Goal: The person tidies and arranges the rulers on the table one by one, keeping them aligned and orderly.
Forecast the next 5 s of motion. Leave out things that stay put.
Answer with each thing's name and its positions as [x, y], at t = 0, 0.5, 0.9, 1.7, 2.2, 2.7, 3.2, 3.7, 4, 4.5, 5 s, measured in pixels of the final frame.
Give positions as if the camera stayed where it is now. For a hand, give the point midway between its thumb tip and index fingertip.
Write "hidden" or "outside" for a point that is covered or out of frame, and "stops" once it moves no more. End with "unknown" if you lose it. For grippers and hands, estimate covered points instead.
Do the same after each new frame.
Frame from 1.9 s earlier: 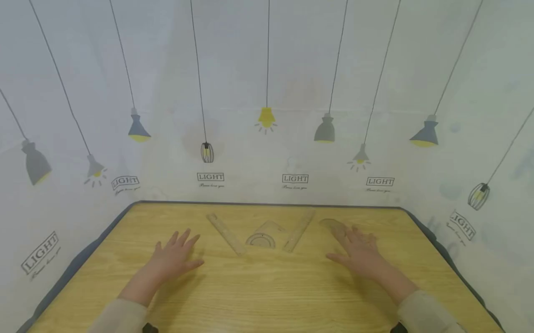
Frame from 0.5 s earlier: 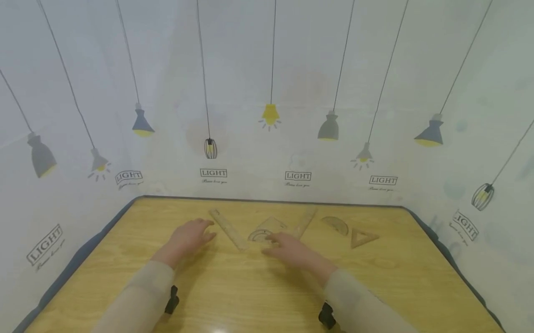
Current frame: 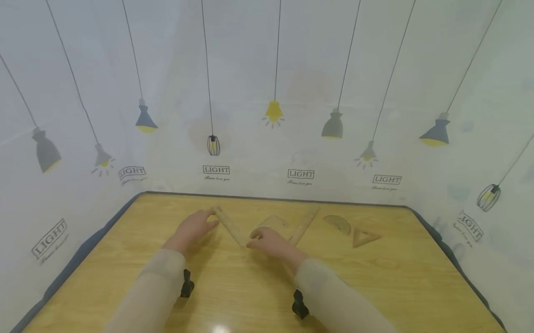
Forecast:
clear stencil ruler: [231, 228] [230, 226] [230, 226] [232, 227] [232, 227] [234, 226] [233, 230] [230, 237] [225, 243] [217, 253] [210, 266]
left hand: [220, 215] [219, 204] [215, 204] [218, 210] [216, 205] [223, 201] [223, 200] [223, 205] [223, 209] [220, 219] [216, 232]
right hand: [251, 237] [250, 245] [251, 244] [250, 245] [250, 244] [252, 241] [246, 248] [236, 262] [230, 267] [219, 278] [207, 290]

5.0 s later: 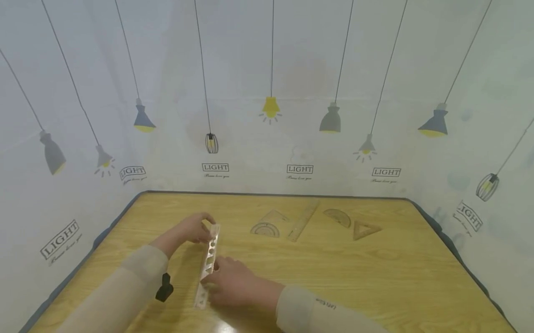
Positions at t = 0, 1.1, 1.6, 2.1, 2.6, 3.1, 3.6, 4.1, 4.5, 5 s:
clear stencil ruler: [209, 264] [200, 278] [207, 263] stops
left hand: [216, 228] [213, 232] [224, 230] [245, 229] [275, 232] [285, 232] [293, 232] stops
right hand: [209, 285] [207, 280] [237, 257] [267, 232] [296, 214] [307, 205] [313, 198] stops

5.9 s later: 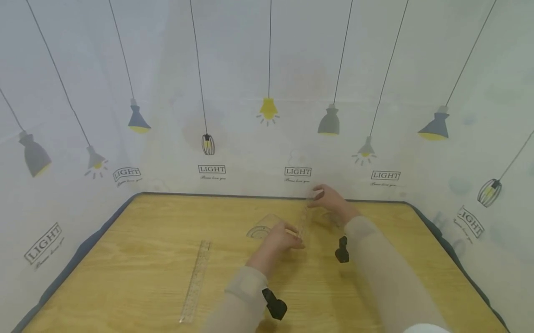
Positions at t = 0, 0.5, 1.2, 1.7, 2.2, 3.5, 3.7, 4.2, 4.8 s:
clear straight ruler: [305, 223] [300, 234] [277, 246] [252, 262] [230, 274] [204, 288] [202, 287] [206, 294] [206, 294]
left hand: [301, 235] [295, 237] [277, 257] [256, 277] [235, 288] [208, 306] [206, 306] [207, 284] [232, 254]
right hand: [309, 196] [302, 194] [281, 203] [263, 216] [245, 227] [223, 245] [223, 245] [225, 240] [246, 237]

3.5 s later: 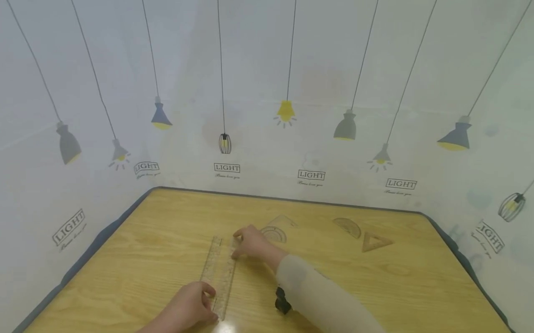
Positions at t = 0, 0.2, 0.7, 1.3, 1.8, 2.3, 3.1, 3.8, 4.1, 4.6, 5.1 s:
clear protractor with dark markings: [274, 235] [274, 235] [274, 235] [274, 235] [274, 235] [272, 233] [272, 233] [274, 231] [273, 231] [271, 234] [268, 246]
left hand: [219, 301] [217, 300] [219, 279] [244, 252] [256, 236] [264, 227] [265, 230] [264, 230] [264, 231] [263, 231] [261, 240]
right hand: [235, 242] [235, 242] [237, 238] [257, 235] [275, 231] [282, 229] [280, 232] [280, 231] [280, 230] [278, 231] [277, 239]

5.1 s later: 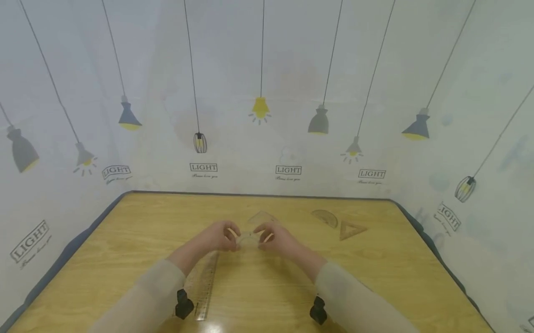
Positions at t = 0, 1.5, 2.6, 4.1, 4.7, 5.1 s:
clear protractor with dark markings: [248, 242] [240, 302] [238, 307] [235, 312] stops
left hand: [241, 238] [228, 291] [227, 295] [289, 237] [311, 215] [318, 215]
right hand: [258, 235] [251, 286] [247, 290] [311, 234] [326, 219] [330, 217]

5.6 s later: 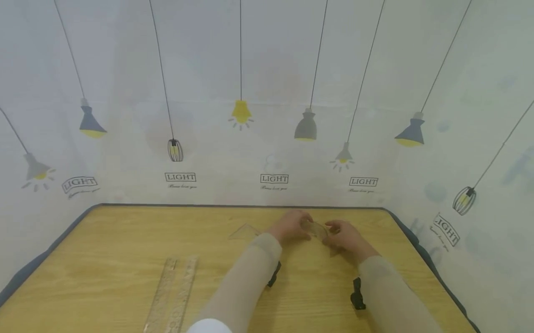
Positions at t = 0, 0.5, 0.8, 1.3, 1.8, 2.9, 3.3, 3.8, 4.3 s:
tinted protractor: [317, 229] [316, 230] [316, 228] [315, 229] [312, 228] [294, 251] [286, 260] [281, 279] [274, 303]
left hand: [310, 226] [311, 224] [311, 221] [310, 222] [307, 223] [287, 244] [279, 251] [276, 268] [269, 283]
right hand: [322, 229] [321, 231] [321, 229] [318, 228] [317, 228] [300, 248] [292, 253] [288, 266] [283, 283]

